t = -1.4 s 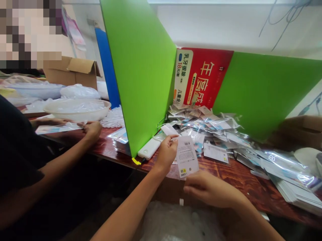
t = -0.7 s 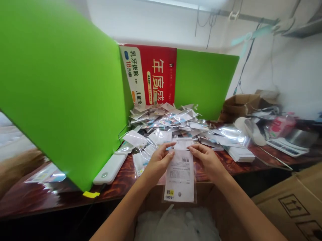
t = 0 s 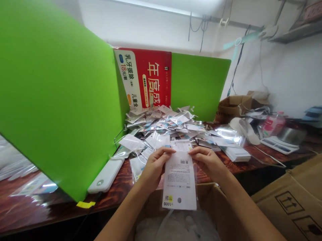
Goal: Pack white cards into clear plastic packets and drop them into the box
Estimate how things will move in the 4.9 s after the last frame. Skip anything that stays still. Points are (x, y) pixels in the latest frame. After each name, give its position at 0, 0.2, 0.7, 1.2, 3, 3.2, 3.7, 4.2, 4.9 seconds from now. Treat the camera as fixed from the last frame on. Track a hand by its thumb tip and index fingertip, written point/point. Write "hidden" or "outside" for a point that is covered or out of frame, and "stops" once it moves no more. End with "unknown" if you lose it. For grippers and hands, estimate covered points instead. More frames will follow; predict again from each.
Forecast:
white card in clear packet: (180, 179) (179, 180) (178, 175) (181, 166) (152, 133) stops
white card in clear packet: hidden hidden hidden hidden (170, 159) (171, 158) (166, 158) (177, 157) (168, 163)
left hand: (173, 154)/(173, 154) (173, 154)/(172, 154) (173, 156)/(173, 157) (178, 159)/(169, 142) (171, 164)/(170, 157) (171, 159)/(168, 154) (175, 156)/(177, 152) (161, 168)/(174, 147) (160, 158)/(166, 146)
right hand: (191, 156)/(190, 154) (194, 156)/(189, 155) (193, 161)/(186, 153) (201, 149)/(195, 146) (173, 161)/(174, 162) (171, 164)/(171, 162) (179, 162)/(175, 158) (182, 175)/(168, 166) (174, 174)/(164, 161)

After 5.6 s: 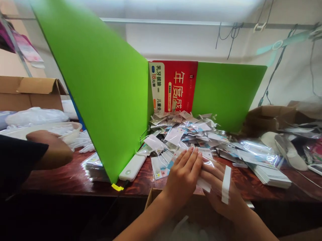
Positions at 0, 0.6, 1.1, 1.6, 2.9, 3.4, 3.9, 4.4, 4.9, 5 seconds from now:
white card in clear packet: (204, 175) (197, 184) (199, 207) (195, 199) (183, 178) (188, 176) (187, 182) (189, 184) (192, 187) (193, 186)
white adhesive backing strip: (226, 185) hidden hidden hidden (192, 211) (184, 221) hidden hidden hidden hidden
left hand: (195, 169)/(202, 155) (202, 180)/(208, 167) (201, 174)/(208, 169) (201, 174)/(206, 165) (180, 156)/(180, 151) (185, 155)/(185, 151) (187, 161)/(188, 156) (185, 161)/(186, 156) (187, 162)/(188, 163) (188, 162)/(188, 165)
right hand: (206, 184)/(194, 171) (204, 172)/(198, 169) (206, 168)/(200, 161) (218, 159)/(216, 161) (187, 181)/(192, 187) (194, 212)/(200, 223) (199, 160)/(198, 157) (205, 165)/(203, 160) (212, 167)/(206, 165) (212, 166)/(206, 165)

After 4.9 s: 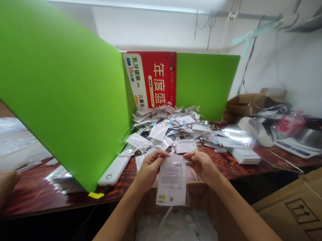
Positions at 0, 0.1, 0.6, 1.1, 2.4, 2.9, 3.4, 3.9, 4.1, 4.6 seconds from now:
white card in clear packet: (172, 181) (173, 180) (174, 178) (174, 166) (181, 182) (169, 155) (186, 177) hidden hidden hidden
left hand: (167, 157)/(168, 158) (168, 157)/(169, 159) (168, 157)/(167, 160) (169, 159)/(165, 143) (175, 188)/(177, 153) (170, 158)/(160, 140) (168, 156)/(171, 161) (161, 164)/(161, 162) (164, 165)/(165, 164) (166, 170)/(163, 160)
right hand: (191, 158)/(185, 157) (191, 157)/(185, 157) (190, 165)/(183, 155) (195, 154)/(189, 148) (181, 156)/(184, 151) (190, 152)/(193, 148) (190, 176)/(194, 178) (214, 150)/(214, 132) (186, 161)/(182, 153) (175, 169)/(172, 166)

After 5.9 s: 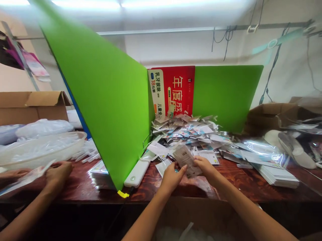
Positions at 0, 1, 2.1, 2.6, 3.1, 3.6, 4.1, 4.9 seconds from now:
white card in clear packet: (187, 161) (187, 161) (201, 181) (194, 200) (198, 197) (192, 196) (193, 188) (188, 184)
left hand: (186, 166)/(183, 164) (175, 169)/(182, 153) (196, 166)/(197, 159) (192, 174)/(195, 174) (200, 172)/(202, 165) (188, 168)/(188, 159) (189, 165)/(188, 160) (182, 163)/(180, 161)
right hand: (194, 165)/(188, 164) (198, 172)/(189, 161) (202, 164)/(198, 166) (193, 166)/(192, 168) (204, 160)/(202, 164) (190, 162)/(187, 161) (242, 149)/(240, 151) (193, 180)/(199, 185)

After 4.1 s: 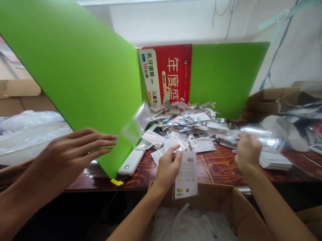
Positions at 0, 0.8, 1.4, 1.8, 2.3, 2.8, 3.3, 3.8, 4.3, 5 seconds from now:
white card in clear packet: (186, 174) (180, 170) (191, 175) (194, 178) (194, 172) (195, 162) (199, 176) hidden hidden hidden
white card in clear packet: hidden hidden hidden hidden hidden hidden hidden (174, 150) (174, 151) (195, 140)
left hand: (181, 152)/(181, 147) (175, 151)/(173, 148) (185, 152)/(185, 147) (183, 155)/(184, 154) (184, 155)/(186, 154) (196, 168)/(178, 141) (189, 184)/(185, 148) (174, 161)/(171, 152) (168, 157)/(168, 152) (191, 158)/(190, 139)
right hand: (238, 133)/(236, 136) (185, 166)/(192, 171) (199, 151)/(196, 150) (209, 156)/(204, 154) (210, 159)/(202, 151) (206, 151)/(204, 139) (196, 162)/(199, 170) (298, 135)/(281, 132) (181, 159)/(178, 149) (200, 143)/(196, 145)

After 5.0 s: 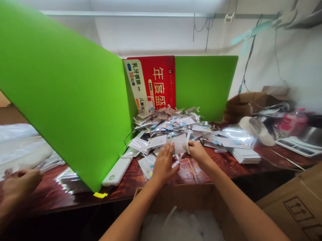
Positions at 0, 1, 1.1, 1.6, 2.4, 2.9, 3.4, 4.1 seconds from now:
white card in clear packet: (179, 145) (169, 152) (173, 153) (178, 154) (181, 185) (178, 184) (176, 184) (167, 162)
white adhesive backing strip: (188, 141) (181, 149) (185, 151) (182, 134) (178, 145) (177, 152) (173, 172) (165, 220)
left hand: (177, 162)/(174, 144) (160, 158)/(166, 146) (165, 158)/(171, 147) (181, 156)/(182, 156) (178, 163)/(182, 152) (173, 165)/(179, 154) (172, 163)/(179, 154) (160, 149)/(160, 146)
right hand: (184, 147)/(180, 150) (177, 158)/(167, 150) (180, 160)/(167, 151) (179, 146)/(177, 146) (181, 152)/(180, 154) (178, 149)/(177, 151) (177, 151)/(176, 153) (169, 198)/(170, 204)

